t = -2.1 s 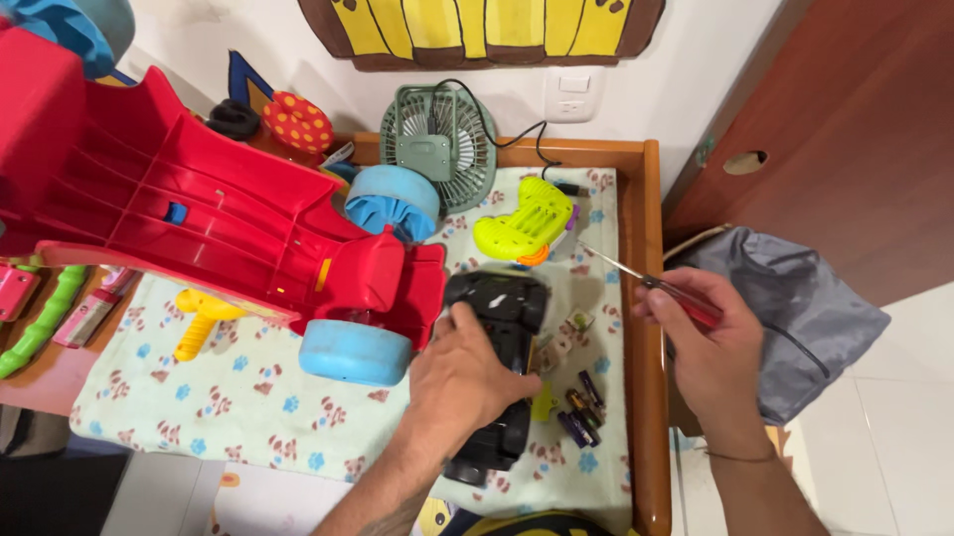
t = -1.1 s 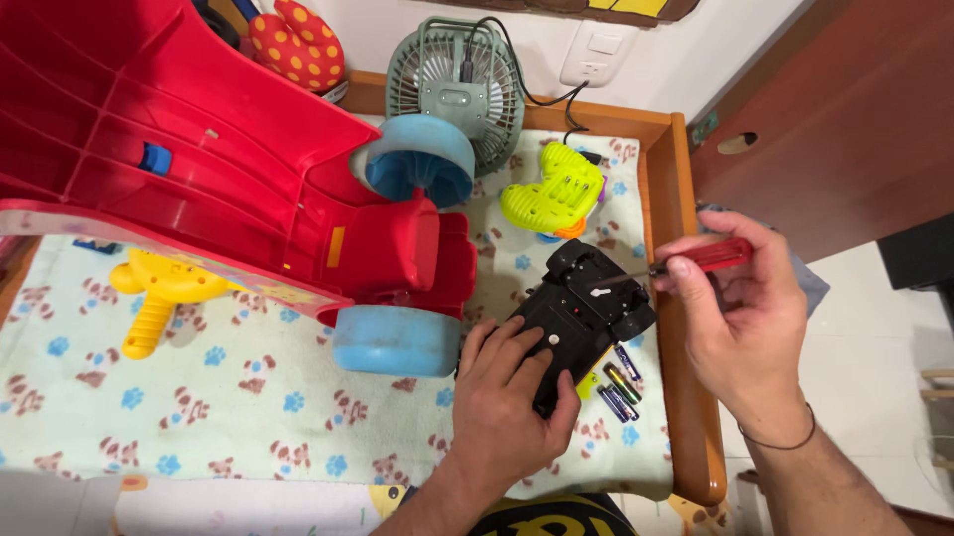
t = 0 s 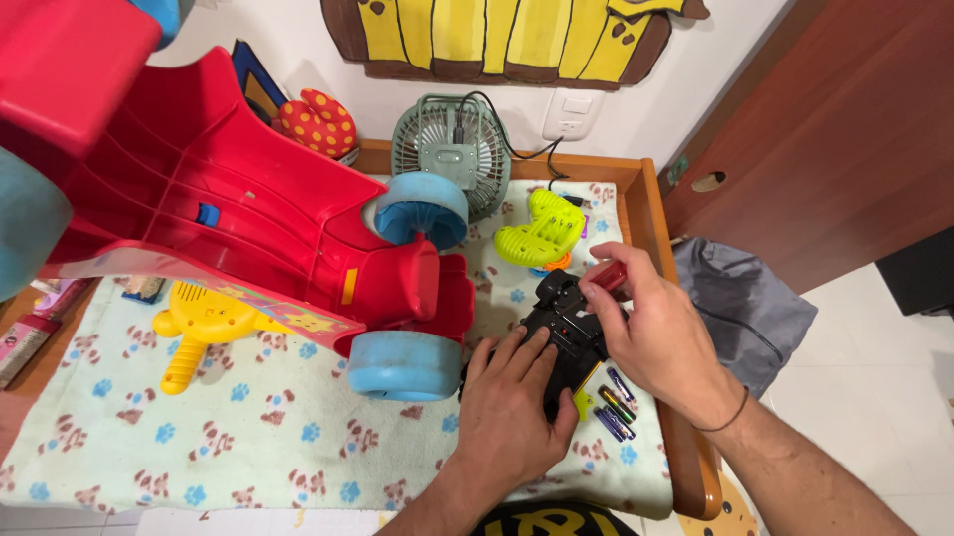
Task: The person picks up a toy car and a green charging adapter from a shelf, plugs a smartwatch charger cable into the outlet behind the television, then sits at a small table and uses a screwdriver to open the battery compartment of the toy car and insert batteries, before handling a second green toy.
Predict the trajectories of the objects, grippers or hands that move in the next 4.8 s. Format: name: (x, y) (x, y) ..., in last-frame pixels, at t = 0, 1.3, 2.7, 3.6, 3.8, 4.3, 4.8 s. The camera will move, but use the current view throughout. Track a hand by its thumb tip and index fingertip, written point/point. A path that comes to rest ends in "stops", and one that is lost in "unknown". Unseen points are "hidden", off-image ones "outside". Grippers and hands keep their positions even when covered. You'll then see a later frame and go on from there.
red-handled screwdriver: (599, 280) (572, 273) hidden hidden (571, 285) hidden hidden
left hand: (565, 394)/(549, 349) (565, 395)/(550, 352) (565, 393)/(547, 350) (573, 392)/(553, 357) (576, 393)/(553, 370) (575, 390)/(555, 366) (571, 386)/(555, 349)
right hand: (589, 289)/(601, 252) (564, 279)/(578, 251) (556, 290)/(569, 265) (566, 275)/(596, 263) (554, 297)/(544, 272) (562, 286)/(570, 258) (571, 276)/(599, 265)

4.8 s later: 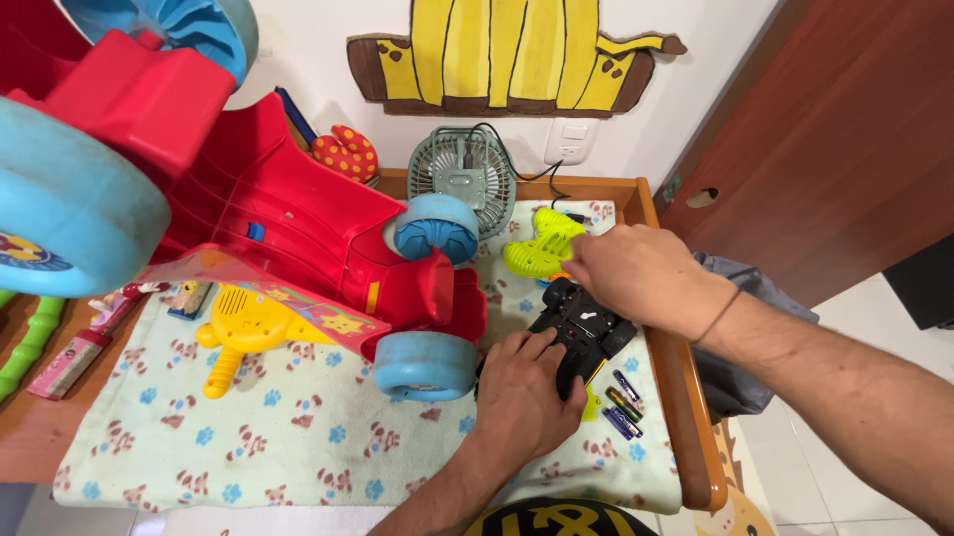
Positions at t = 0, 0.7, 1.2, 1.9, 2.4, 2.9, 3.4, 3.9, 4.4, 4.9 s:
red-handled screwdriver: hidden hidden hidden hidden (576, 302) (583, 287) (602, 273) (674, 342) (661, 352) (657, 352)
left hand: (576, 381)/(561, 348) (570, 353)/(550, 328) (584, 371)/(547, 343) (575, 377)/(545, 343) (573, 373)/(539, 341) (573, 373)/(538, 336) (574, 372)/(546, 326) (576, 374)/(572, 334) (585, 366)/(586, 334) (584, 365)/(588, 336)
right hand: (573, 280)/(597, 270) (571, 281)/(595, 269) (572, 283)/(582, 274) (574, 286)/(594, 267) (575, 296)/(578, 287) (572, 302)/(554, 280) (590, 290)/(580, 258) (698, 333)/(696, 329) (681, 342)/(684, 337) (679, 343)/(682, 338)

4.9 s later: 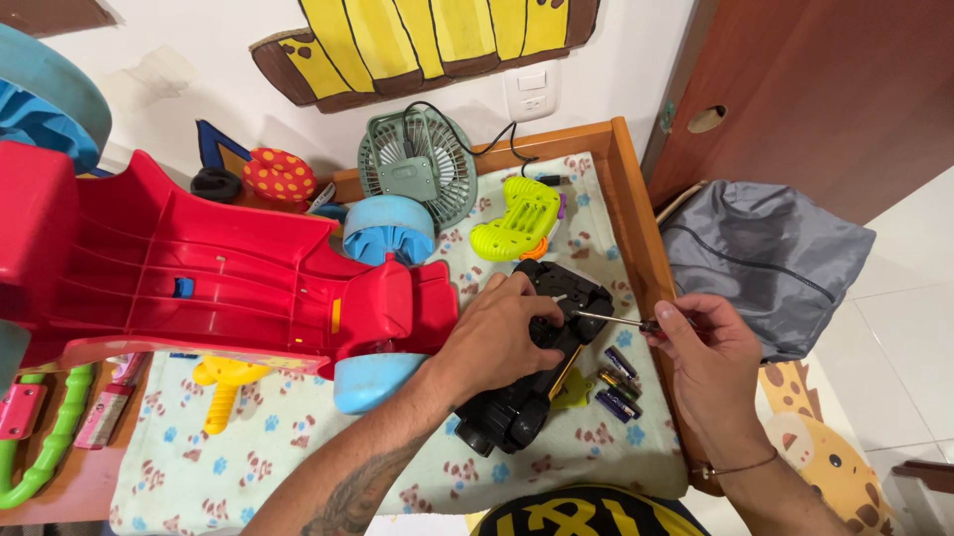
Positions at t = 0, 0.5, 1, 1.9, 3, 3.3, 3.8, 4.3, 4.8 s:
black toy car: (534, 354) (536, 356) (544, 347) (524, 368) (566, 336) stops
red-handled screwdriver: (647, 325) (651, 325) (655, 276) (547, 288) (608, 239) (609, 243) (604, 255) (605, 262) (606, 291)
left hand: (556, 358)/(557, 324) (560, 363)/(547, 313) (564, 401)/(516, 311) (550, 407)/(521, 346) (567, 358)/(560, 296) (587, 367)/(572, 315) (592, 350)/(585, 332) stops
right hand: (670, 312)/(674, 305) (672, 311)/(676, 304) (676, 277)/(681, 252) (538, 304)/(531, 261) (605, 249)/(585, 212) (605, 252)/(586, 219) (599, 266)/(582, 232) (601, 273)/(580, 243) (598, 279)/(595, 273)

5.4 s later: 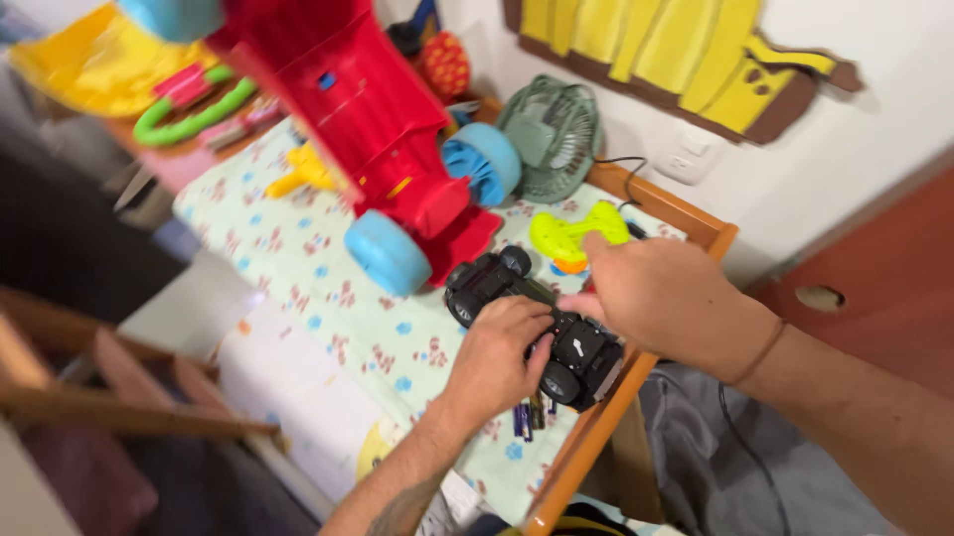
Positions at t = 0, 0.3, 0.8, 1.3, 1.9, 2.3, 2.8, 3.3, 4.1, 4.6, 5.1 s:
left hand: (547, 343)/(550, 324) (539, 345)/(543, 322) (537, 345)/(542, 324) (535, 347)/(541, 324) (533, 358)/(538, 323) (525, 372)/(535, 322) (526, 371)/(537, 321) (525, 374)/(537, 323) (505, 349)/(535, 309) (508, 341)/(542, 301) (533, 340)/(537, 312)
right hand: (574, 300)/(595, 278) (557, 304)/(565, 273) (567, 296)/(602, 276) (565, 291)/(579, 290) (559, 295)/(578, 276) (576, 319)/(559, 292) (573, 304)/(598, 282) (568, 300)/(586, 296) (568, 299)/(578, 293) (563, 302)/(565, 280) (576, 297)/(606, 283)

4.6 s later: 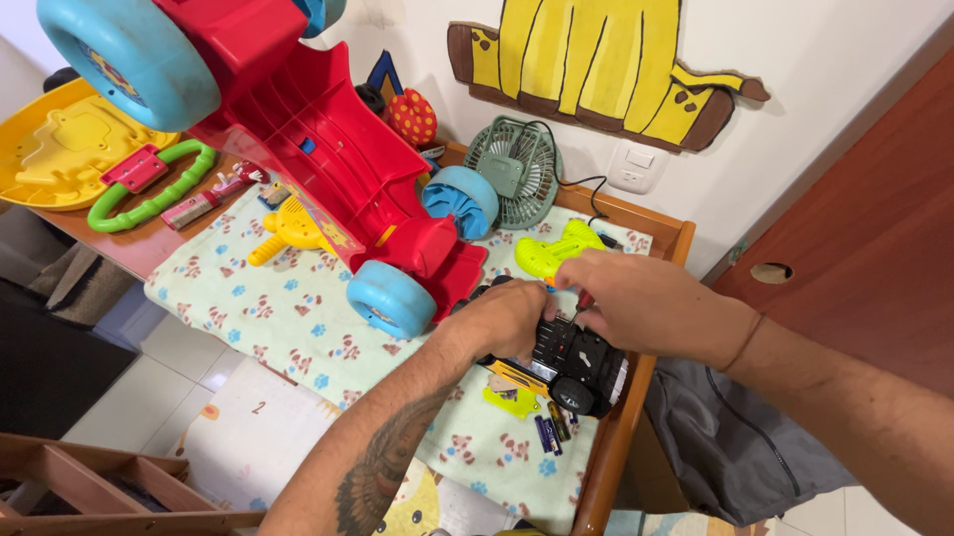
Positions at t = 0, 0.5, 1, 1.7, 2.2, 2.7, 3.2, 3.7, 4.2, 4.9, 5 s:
red-handled screwdriver: (583, 302) hidden hidden (579, 310) (594, 313) (609, 315) (623, 317) (613, 334) (638, 365) stops
left hand: (522, 362)/(544, 319) (545, 357)/(542, 330) (557, 346)/(542, 328) (557, 347)/(547, 328) (560, 343)/(549, 312) (548, 330)/(548, 311) (530, 374)/(540, 340) (533, 373)/(539, 344) (544, 367)/(538, 346) (553, 354)/(545, 339) (555, 353)/(546, 335)
right hand: (575, 314)/(572, 293) (581, 308)/(604, 291) (571, 318)/(588, 302) (583, 316)/(575, 303) (575, 312)/(596, 292) (584, 320)/(605, 308) (621, 317)/(624, 306) (609, 340)/(620, 325) (643, 369)/(655, 363) (627, 368)/(641, 356) (629, 368)/(644, 354)

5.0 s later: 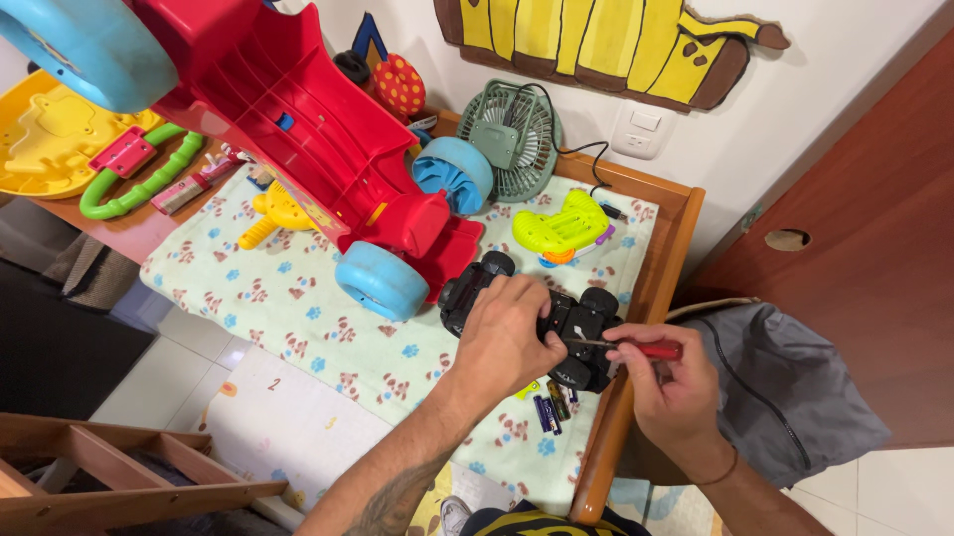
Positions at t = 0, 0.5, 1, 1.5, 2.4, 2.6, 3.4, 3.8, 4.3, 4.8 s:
red-handled screwdriver: (628, 348) (675, 283) (591, 282) stops
black battery cover: hidden hidden hidden (520, 304) (487, 377) (480, 391) (480, 391) (480, 391) (480, 391) hidden
blue battery: hidden hidden hidden hidden (519, 299) hidden hidden hidden (603, 234) (582, 359)
left hand: (550, 335)/(540, 316) (543, 343)/(552, 293) (527, 349)/(555, 290) (515, 338)/(544, 277) (490, 373)/(491, 351) (503, 323)/(506, 300) (514, 320)/(509, 306) (516, 323)/(505, 310) (517, 324)/(506, 311) (528, 351)/(509, 316)
right hand: (628, 348)/(643, 334) (672, 289)/(686, 281) (599, 287)/(598, 274) (586, 295)/(586, 285) (528, 329)/(538, 320) (523, 325)/(535, 311) (518, 295)/(544, 310) (524, 302)/(542, 308) (562, 258)/(568, 268) (557, 317)/(553, 343)

